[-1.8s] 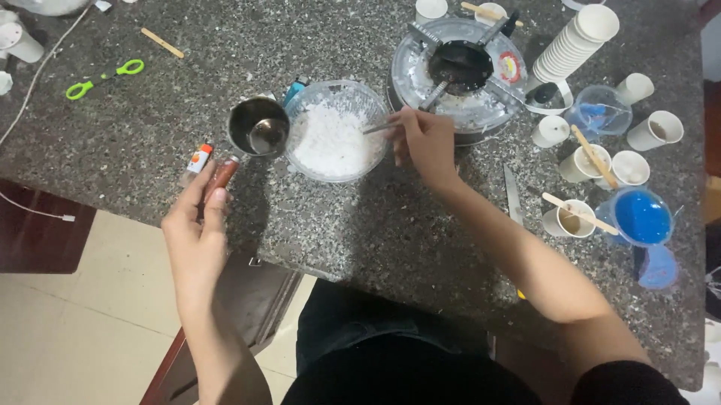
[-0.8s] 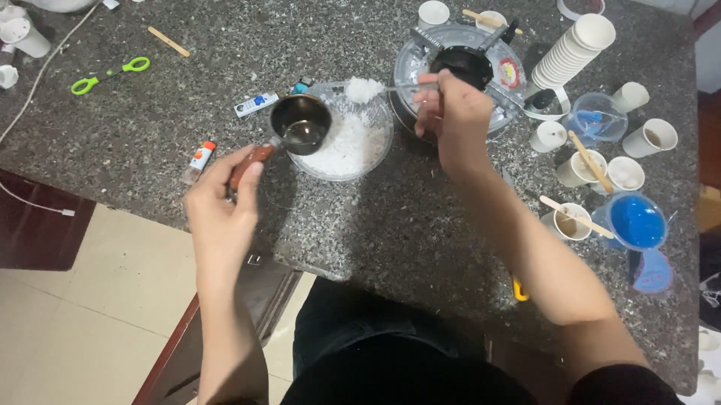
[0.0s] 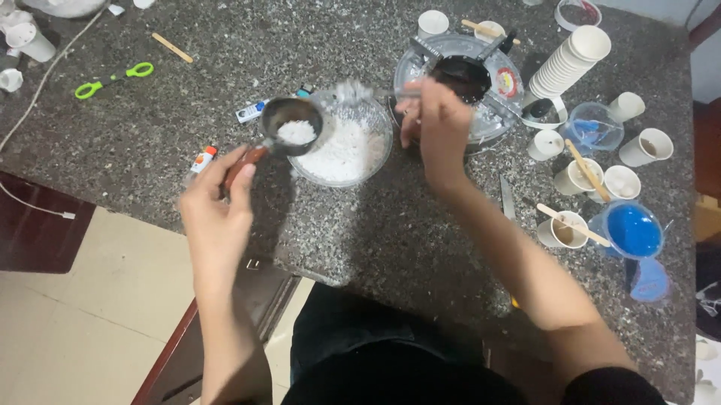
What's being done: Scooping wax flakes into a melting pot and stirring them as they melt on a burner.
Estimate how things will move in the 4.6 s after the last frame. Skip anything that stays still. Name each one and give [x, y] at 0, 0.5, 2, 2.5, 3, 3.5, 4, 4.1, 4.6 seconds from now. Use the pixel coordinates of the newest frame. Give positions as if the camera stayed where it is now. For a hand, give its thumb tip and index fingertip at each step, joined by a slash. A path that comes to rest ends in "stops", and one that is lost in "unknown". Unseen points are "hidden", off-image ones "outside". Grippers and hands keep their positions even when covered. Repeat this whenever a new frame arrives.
small metal melting pot with wooden handle: [292, 125] [264, 139] [302, 133] [260, 143] [254, 152] [256, 148] [258, 147] [266, 150] [287, 151]
metal spoon: [385, 93] [369, 133] [335, 133] [358, 128] [359, 130] [355, 142] [364, 122] [363, 109] [316, 128]
left hand: [246, 166]/[243, 149] [221, 190]/[215, 171] [254, 175]/[251, 156] [217, 188]/[212, 171] [212, 202]/[206, 184] [214, 198]/[208, 181] [216, 197]/[209, 178] [221, 198]/[219, 177] [240, 195]/[236, 175]
right hand: [432, 81]/[405, 93] [391, 119]/[375, 130] [356, 138]/[348, 131] [372, 105]/[360, 116] [375, 99]/[366, 125] [368, 112]/[363, 143] [394, 92]/[377, 113] [401, 71]/[382, 95] [345, 119]/[330, 122]

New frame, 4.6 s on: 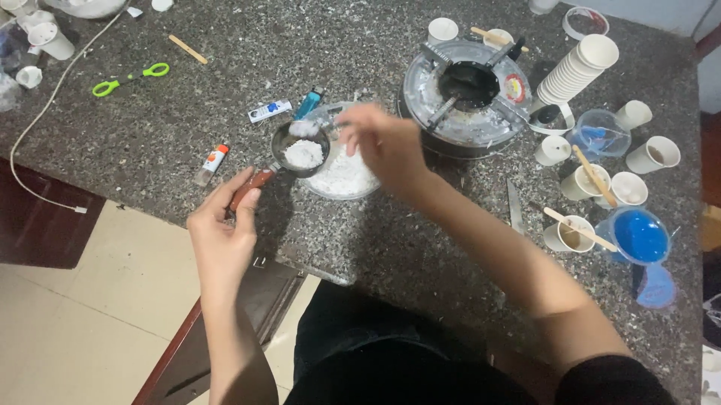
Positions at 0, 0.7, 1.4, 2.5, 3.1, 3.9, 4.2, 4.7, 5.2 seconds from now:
small metal melting pot with wooden handle: [301, 147] [275, 143] [265, 142] [499, 43] [479, 70] stops
metal spoon: [329, 126] [367, 137] [362, 134] [521, 68] [507, 64] [498, 66] [486, 65] [505, 59] [498, 64]
left hand: [254, 189]/[251, 170] [234, 190]/[227, 171] [226, 191]/[218, 172] [447, 67]/[449, 54] [440, 87]/[439, 69] [437, 100]/[425, 99] stops
right hand: [358, 118]/[343, 121] [383, 106]/[374, 131] [388, 102]/[372, 122] [542, 33]/[525, 41] [523, 53]/[508, 62] [509, 59]/[501, 72] [501, 60]/[488, 65] [522, 51]/[514, 55] [510, 60]/[506, 72]

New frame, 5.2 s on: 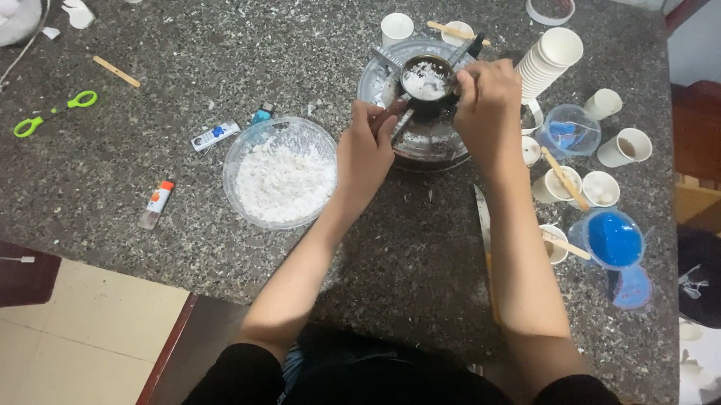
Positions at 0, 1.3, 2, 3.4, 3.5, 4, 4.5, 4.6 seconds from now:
small metal melting pot with wooden handle: [427, 81] [428, 81] [432, 84] [433, 85] [432, 85] [433, 86] [423, 51] [426, 56]
metal spoon: [452, 78] [433, 85] [449, 85] [454, 85] [449, 83] [455, 78] [460, 63] [462, 63]
left hand: [391, 120]/[378, 120] [394, 122]/[381, 118] [393, 121]/[382, 118] [393, 121]/[382, 118] [393, 121]/[382, 116] [393, 121]/[384, 118] [378, 110]/[370, 105] [382, 112]/[371, 105]
right hand: [464, 73]/[461, 86] [443, 77]/[433, 84] [459, 77]/[450, 90] [465, 72]/[450, 87] [460, 76]/[452, 88] [463, 76]/[454, 79] [482, 65]/[468, 59] [479, 63]/[469, 57]

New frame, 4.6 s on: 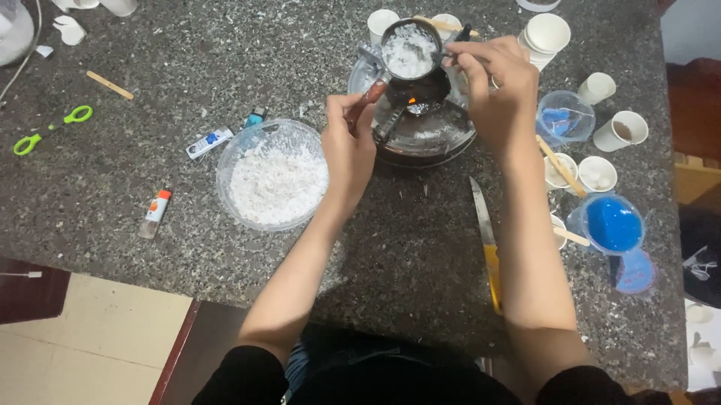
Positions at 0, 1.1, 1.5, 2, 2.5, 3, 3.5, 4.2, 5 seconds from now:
small metal melting pot with wooden handle: [410, 51] [419, 78] [419, 78] [422, 79] [422, 79] [421, 80] [422, 81] [419, 80] [415, 65]
metal spoon: [446, 55] [442, 77] [445, 73] [448, 65] [448, 65] [448, 65] [450, 77] [449, 71] [446, 64]
left hand: [370, 109]/[359, 102] [378, 119]/[372, 108] [378, 120]/[369, 104] [378, 120]/[370, 105] [378, 120]/[371, 110] [378, 123]/[370, 110] [380, 121]/[375, 113] [383, 119]/[373, 116] [369, 108]/[365, 106]
right hand: [463, 54]/[452, 48] [450, 69]/[451, 89] [455, 66]/[445, 74] [458, 65]/[448, 62] [456, 67]/[448, 62] [462, 65]/[450, 63] [462, 71]/[455, 88] [464, 57]/[453, 69] [465, 56]/[458, 53]

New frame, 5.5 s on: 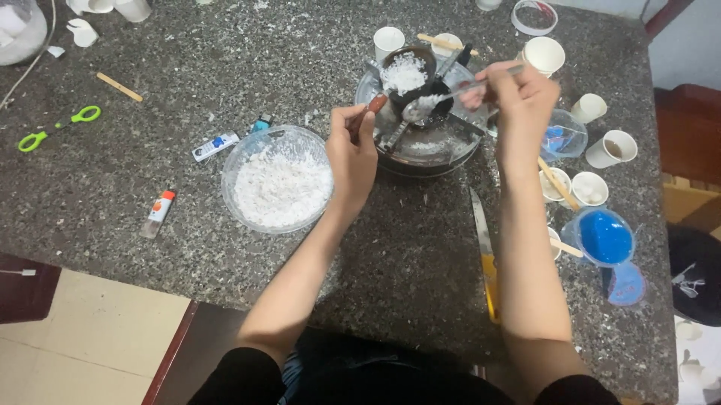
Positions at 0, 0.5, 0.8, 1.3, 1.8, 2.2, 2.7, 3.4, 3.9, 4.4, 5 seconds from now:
small metal melting pot with wooden handle: [408, 74] [407, 67] [408, 71] [413, 77] [419, 80] [420, 81] [422, 83] [421, 86] [421, 87] [415, 84] [416, 94]
metal spoon: [463, 90] [445, 89] [448, 86] [452, 80] [458, 80] [456, 80] [457, 81] [460, 74] [445, 71] [438, 78] [432, 85]
left hand: [370, 116]/[366, 111] [369, 116]/[363, 110] [371, 118]/[366, 112] [374, 119]/[369, 114] [380, 122]/[374, 118] [382, 124]/[375, 120] stops
right hand: [493, 71]/[475, 74] [470, 72]/[456, 78] [475, 66]/[461, 74] [484, 63]/[470, 70] [487, 65]/[472, 70] [483, 69]/[469, 71] [482, 70]/[466, 71] [490, 63]/[473, 66] [472, 68]/[452, 67] [408, 84]/[401, 94] [443, 73]/[432, 91]

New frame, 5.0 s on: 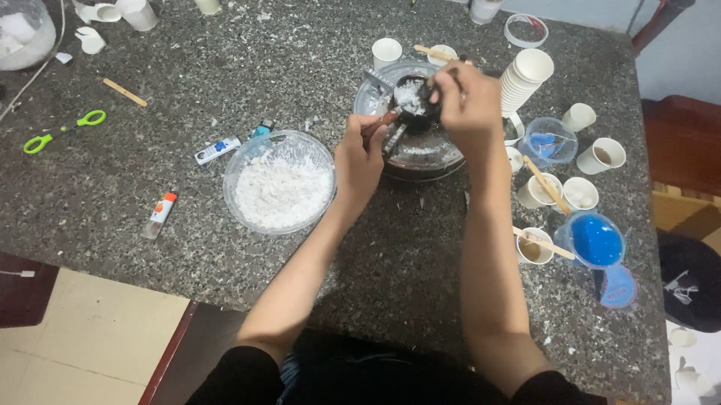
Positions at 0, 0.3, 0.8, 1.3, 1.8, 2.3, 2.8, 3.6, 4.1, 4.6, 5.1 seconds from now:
metal spoon: [429, 90] [438, 85] [433, 88] [421, 96] [420, 84] [426, 87] [422, 97] [436, 81] [424, 89] [446, 77] [425, 90]
right hand: [440, 80]/[429, 96] [448, 73]/[439, 95] [445, 73]/[439, 95] [436, 84]/[423, 104] [444, 72]/[426, 80] [447, 74]/[435, 94] [434, 81]/[417, 103] [443, 76]/[434, 84] [433, 73]/[428, 98] [480, 53]/[459, 70] [438, 71]/[427, 96]

